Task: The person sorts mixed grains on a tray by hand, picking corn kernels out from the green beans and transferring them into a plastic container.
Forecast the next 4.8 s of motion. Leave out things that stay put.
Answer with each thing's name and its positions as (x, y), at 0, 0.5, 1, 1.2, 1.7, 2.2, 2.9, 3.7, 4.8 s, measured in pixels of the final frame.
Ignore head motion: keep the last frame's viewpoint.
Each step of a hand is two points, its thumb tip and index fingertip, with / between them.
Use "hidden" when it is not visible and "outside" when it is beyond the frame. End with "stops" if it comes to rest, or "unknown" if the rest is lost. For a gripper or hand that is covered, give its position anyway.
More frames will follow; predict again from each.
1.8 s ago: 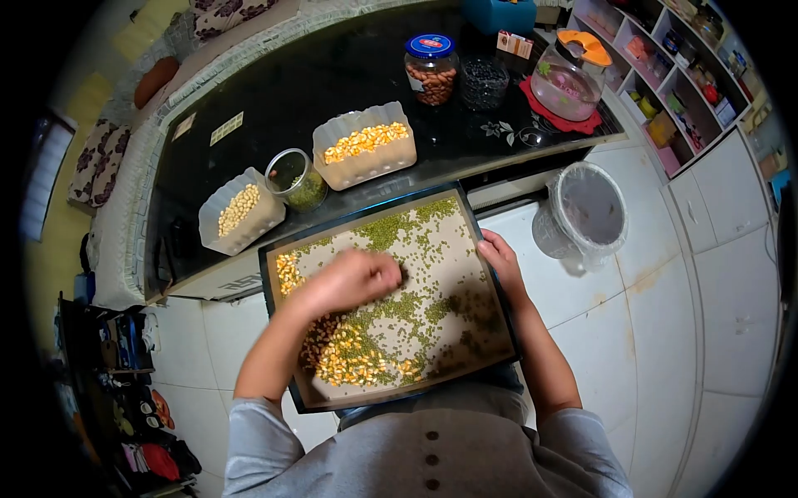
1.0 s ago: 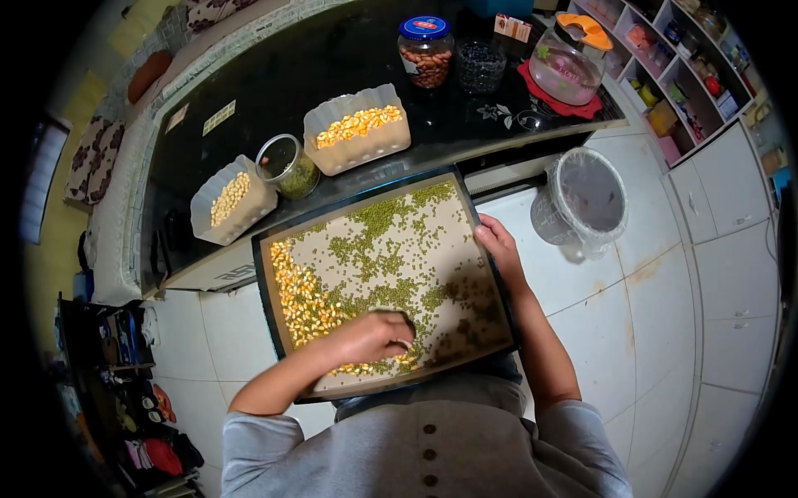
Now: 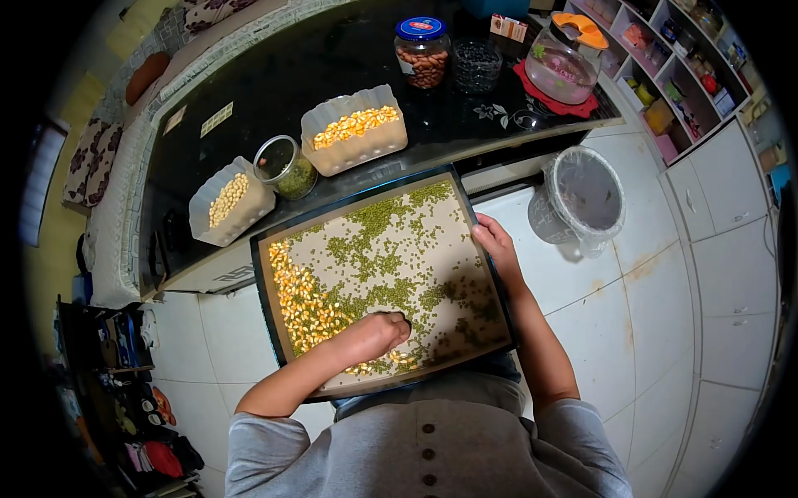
left hand: (404, 342)/(402, 338) (391, 337)/(398, 329) (391, 332)/(390, 329) (365, 243)/(362, 239) (363, 205)/(364, 198) (391, 358)/(393, 352) (400, 358)/(399, 352) (352, 146)/(349, 142) (390, 360)/(389, 355)

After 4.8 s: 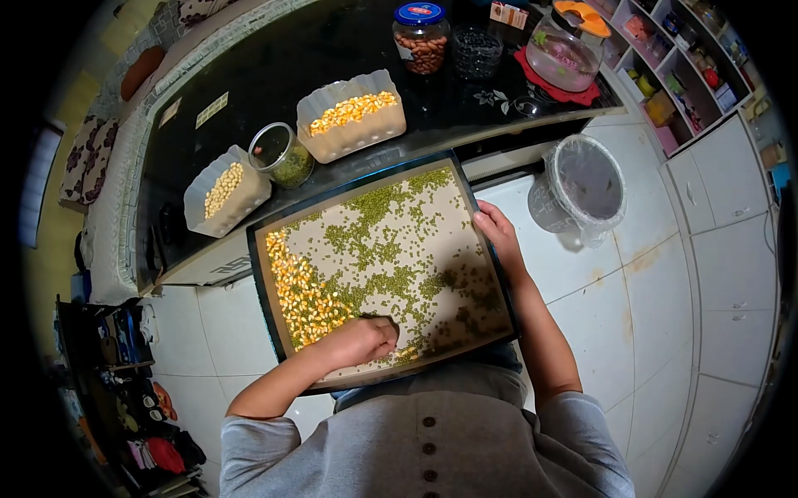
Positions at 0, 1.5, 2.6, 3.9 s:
left hand: (389, 350)/(389, 345) (317, 173)/(315, 173) (396, 356)/(397, 351) (389, 350)/(388, 348)

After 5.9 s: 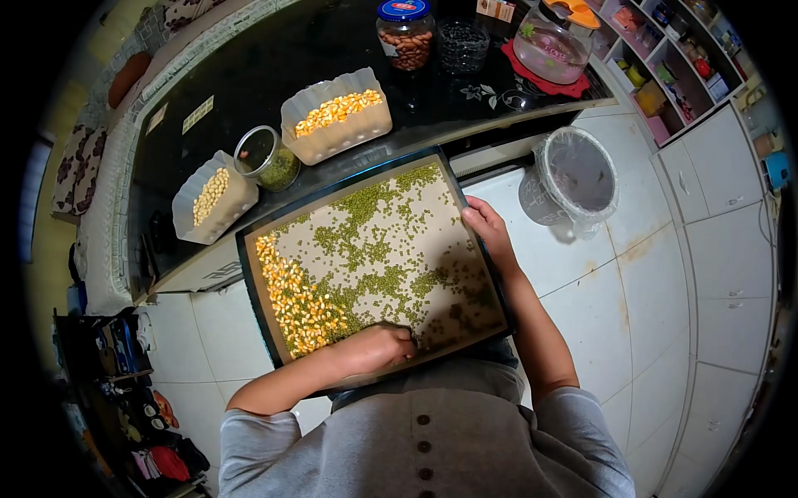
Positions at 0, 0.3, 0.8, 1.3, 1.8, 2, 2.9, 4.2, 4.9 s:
black-rimmed rectangular tray: (372, 270) (372, 270) (372, 268) (370, 272) (375, 272) (373, 272) (373, 269) (369, 279) (368, 292)
left hand: (402, 359)/(411, 354) (401, 359)/(409, 353) (402, 359)/(406, 353) (387, 318)/(385, 310) (319, 125)/(315, 120) (363, 217)/(363, 213) (423, 352)/(429, 341) (270, 256)/(268, 241) (261, 307)/(238, 271)

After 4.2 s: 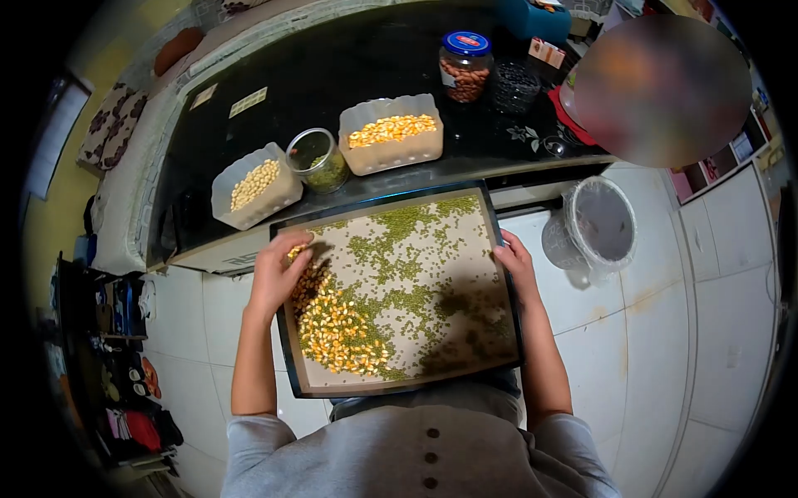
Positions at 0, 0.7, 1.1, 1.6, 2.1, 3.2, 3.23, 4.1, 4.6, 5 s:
black-rimmed rectangular tray: (395, 293) (395, 304) (414, 301) (393, 297) (374, 288) (401, 277) stops
left hand: (307, 254)/(308, 239) (286, 300)/(269, 261) (299, 303)/(287, 257) (303, 311)/(285, 262) (290, 287)/(273, 248) (320, 279)/(307, 235) (320, 279)/(306, 235) unknown
right hand: (495, 248)/(494, 230) (521, 257)/(519, 240) (544, 259)/(541, 245) (340, 263)/(326, 243) (333, 242)/(326, 226) (375, 243)/(371, 241) (374, 242)/(370, 240) (370, 131)/(366, 124) (352, 237)/(346, 230) (364, 232)/(361, 228)

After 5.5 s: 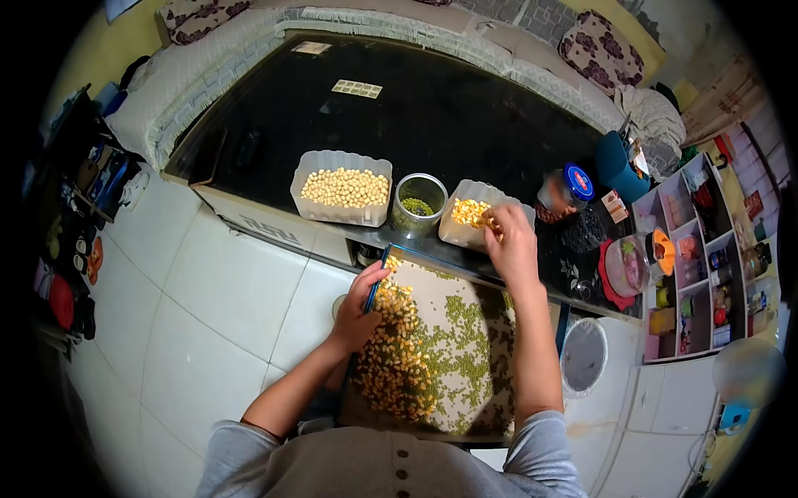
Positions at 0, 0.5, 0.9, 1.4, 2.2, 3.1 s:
right hand: (490, 225)/(489, 219) (414, 293)/(414, 286) (408, 294)/(406, 286) (417, 297)/(417, 292) (431, 313)/(428, 309) (443, 274)/(442, 269)

